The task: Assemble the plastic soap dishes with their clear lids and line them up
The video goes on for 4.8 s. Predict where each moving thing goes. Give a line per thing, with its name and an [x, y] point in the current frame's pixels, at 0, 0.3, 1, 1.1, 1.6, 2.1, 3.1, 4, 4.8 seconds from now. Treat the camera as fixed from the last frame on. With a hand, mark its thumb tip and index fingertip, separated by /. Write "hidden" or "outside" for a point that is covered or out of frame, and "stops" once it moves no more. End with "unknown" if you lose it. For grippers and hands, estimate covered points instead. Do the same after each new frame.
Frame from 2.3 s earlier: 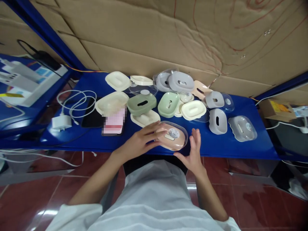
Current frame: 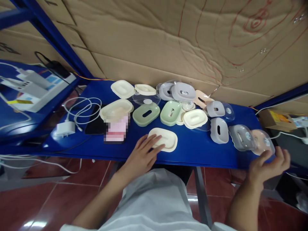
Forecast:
cream soap dish base: [163, 139] [167, 145] [164, 145] [163, 145] [164, 142] [166, 143] hidden hidden hidden
gray slotted soap dish: [219, 130] [220, 129] [165, 141] [165, 140] [164, 140] [166, 142] [163, 142] [225, 146] [228, 139]
clear lid: [146, 99] [146, 99] [146, 99] [146, 99] [146, 99] [157, 127] [163, 139] [226, 144] [229, 137]
cream soap dish base: [195, 118] [195, 118] [195, 118] [195, 118] [195, 118] [195, 118] [195, 118] [195, 118] [186, 137]
left hand: [155, 153]/[166, 148] [156, 154]/[162, 151] [157, 151]/[158, 145] [157, 151]/[158, 147] [150, 127]/[154, 119] [166, 135]/[162, 132] [157, 153]/[157, 140] [157, 152]/[162, 144] [154, 148]/[158, 140]
right hand: [258, 150]/[271, 145] [210, 137]/[219, 131] [174, 156]/[167, 147] [174, 155]/[166, 147] [169, 156]/[165, 145] [171, 157]/[183, 143] [169, 155]/[166, 141] [218, 153]/[234, 147] [181, 147]/[178, 142]

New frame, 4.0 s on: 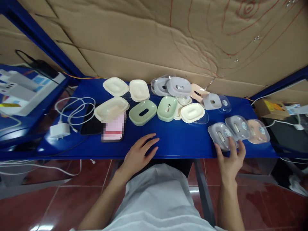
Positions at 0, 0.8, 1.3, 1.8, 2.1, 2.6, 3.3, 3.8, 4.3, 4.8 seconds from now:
gray slotted soap dish: [222, 137] [225, 130] stops
clear lid: [223, 135] [226, 128] stops
cream soap dish base: [193, 112] [184, 131] [162, 138] [164, 138] [164, 137] [164, 137] hidden hidden hidden hidden
green slotted soap dish: [143, 112] [143, 112] [142, 113] [164, 136] [164, 137] [164, 137] [162, 136] [166, 136] [206, 124] [205, 123]
clear lid: [202, 119] [202, 119] [202, 119] [202, 119] [195, 117] [187, 124] [162, 134] [165, 134] [207, 122] [206, 122]
green slotted soap dish: [167, 108] [167, 108] [167, 108] [167, 108] [167, 108] [167, 108] [167, 108] [167, 108] [167, 108] [160, 115]
left hand: [156, 148]/[160, 139] [153, 144]/[157, 136] [140, 126]/[143, 121] [161, 149]/[162, 145] [159, 149]/[160, 146] [158, 148]/[159, 145] [158, 149]/[157, 133] [152, 145]/[153, 132] [128, 114]/[128, 107] [161, 131]/[156, 127]
right hand: [215, 144]/[230, 137] [180, 141]/[176, 137] [168, 149]/[167, 136] [165, 149]/[163, 138] [182, 136]/[183, 126] [200, 130]/[208, 121] [172, 150]/[165, 140] [174, 148]/[167, 139] [187, 131]/[182, 120] [181, 100]/[180, 97]

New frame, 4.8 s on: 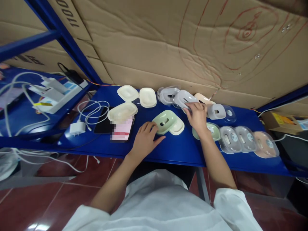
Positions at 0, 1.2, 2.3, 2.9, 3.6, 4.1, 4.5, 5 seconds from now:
green slotted soap dish: [165, 121] [158, 136] [147, 120] stops
gray slotted soap dish: [185, 100] [179, 139] [171, 143] [167, 144] [163, 142] [162, 138] [162, 139] [175, 139]
cream soap dish base: [176, 126] [176, 126] [171, 145] [168, 145] [165, 144] hidden hidden hidden
clear lid: hidden [193, 116] [193, 116] [191, 117] [176, 119] [163, 135] [163, 138] [176, 138]
left hand: [164, 136]/[160, 132] [151, 144]/[153, 140] [160, 155]/[166, 152] [160, 154]/[162, 152] [157, 154]/[158, 153] [157, 152]/[157, 135] [156, 152]/[157, 143] [156, 153]/[157, 142]
right hand: [185, 108]/[184, 105] [181, 152]/[178, 147] [177, 156]/[170, 152] [189, 122]/[191, 108] [179, 130]/[174, 120] [174, 148]/[165, 145] [166, 154]/[160, 145] [184, 152]/[186, 136]

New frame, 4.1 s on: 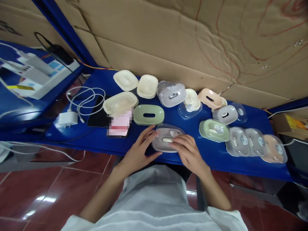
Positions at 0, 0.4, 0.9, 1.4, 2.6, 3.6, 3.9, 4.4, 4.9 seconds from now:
green slotted soap dish: [149, 115] [149, 115] [149, 115] [149, 115] [156, 128] [149, 115] stops
gray slotted soap dish: [167, 140] [166, 140] [182, 141] [257, 115] stops
clear lid: [169, 136] [168, 138] [184, 140] [258, 114] stops
gray slotted soap dish: [225, 115] [225, 115] [225, 115] [225, 115] [184, 143] [170, 138] [171, 138] [167, 137] [174, 140]
cream soap dish base: [223, 103] [223, 103] [223, 103] [223, 103] [223, 103] [225, 102] [232, 91] [181, 146] [177, 144]
left hand: [159, 151]/[160, 133] [158, 150]/[160, 142] [158, 152]/[160, 141] [158, 148]/[160, 144] [156, 139]/[164, 135] [163, 150]/[169, 146] [163, 150]/[169, 147] [163, 151]/[170, 147] [170, 152]/[178, 148]
right hand: [178, 148]/[169, 145] [168, 153]/[163, 143] [189, 153]/[194, 137] [250, 118]/[267, 115] [182, 157]/[180, 147] [223, 104]/[226, 107] [236, 94]/[237, 97] [181, 158]/[180, 153] [181, 156]/[178, 146]

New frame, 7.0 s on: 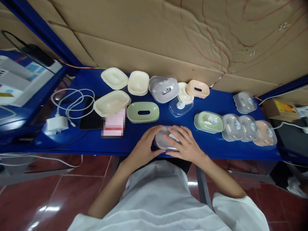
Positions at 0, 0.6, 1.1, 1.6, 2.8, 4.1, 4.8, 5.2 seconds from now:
green slotted soap dish: [208, 122] [210, 113] [222, 94] stops
clear lid: [210, 121] [211, 111] [223, 93] stops
green slotted soap dish: [143, 112] [143, 112] [143, 112] [143, 112] [160, 121] [168, 118] [156, 112] [157, 110]
gray slotted soap dish: [168, 139] [173, 137] [171, 132] [206, 119] [214, 112] stops
clear lid: [169, 137] [175, 136] [172, 130] [207, 117] [215, 110] stops
cream soap dish base: [112, 103] [112, 103] [112, 103] [112, 103] [116, 98] [167, 122] [156, 114] [157, 112]
clear lid: [181, 107] [181, 107] [181, 107] [181, 107] [181, 107] [181, 107] [189, 104] [182, 105]
left hand: [163, 148]/[163, 128] [162, 149]/[170, 133] [166, 147]/[167, 131] [205, 137]/[212, 123] [122, 105]/[121, 104] [161, 131]/[166, 125] [156, 125]/[156, 117] [155, 124]/[151, 106]
right hand: [167, 154]/[163, 139] [209, 121]/[208, 111] [235, 120]/[244, 112] unknown

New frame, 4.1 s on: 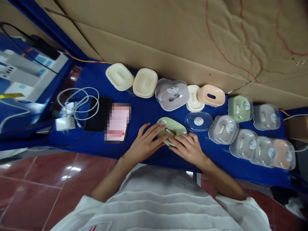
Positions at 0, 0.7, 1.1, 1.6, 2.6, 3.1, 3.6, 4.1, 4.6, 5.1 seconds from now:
green slotted soap dish: [171, 131] [159, 122] [160, 121] [172, 130] [172, 134] [276, 116] [259, 111] [252, 115] stops
cream soap dish base: [170, 133] [160, 123] [160, 122] hidden hidden hidden hidden hidden hidden hidden
clear lid: [199, 121] [196, 121] [189, 121] [173, 129] [172, 133] [278, 113] [261, 110] [253, 114] stops
cream soap dish base: [194, 98] [194, 98] [194, 98] [194, 98] [194, 98] [194, 98] [194, 98] [194, 98] [191, 112] [180, 124]
peach slotted soap dish: [211, 96] [211, 96] [211, 96] [211, 96] [211, 96] [211, 96] [211, 96] [211, 96] [211, 96] [189, 116]
left hand: [162, 141]/[168, 136] [158, 134]/[158, 127] [157, 133]/[154, 117] [166, 142]/[164, 120] [167, 145]/[164, 123] [162, 139]/[166, 128] [163, 139]/[166, 133] [163, 135]/[168, 127] [173, 127]/[187, 120] [178, 137]/[185, 139]
right hand: [171, 148]/[167, 139] [182, 135]/[191, 118] [187, 133]/[188, 119] [175, 142]/[165, 136] [174, 143]/[173, 128] [257, 122]/[291, 114] [246, 115]/[272, 109] [214, 118]/[217, 106] [196, 115]/[195, 107] [183, 120]/[181, 110]

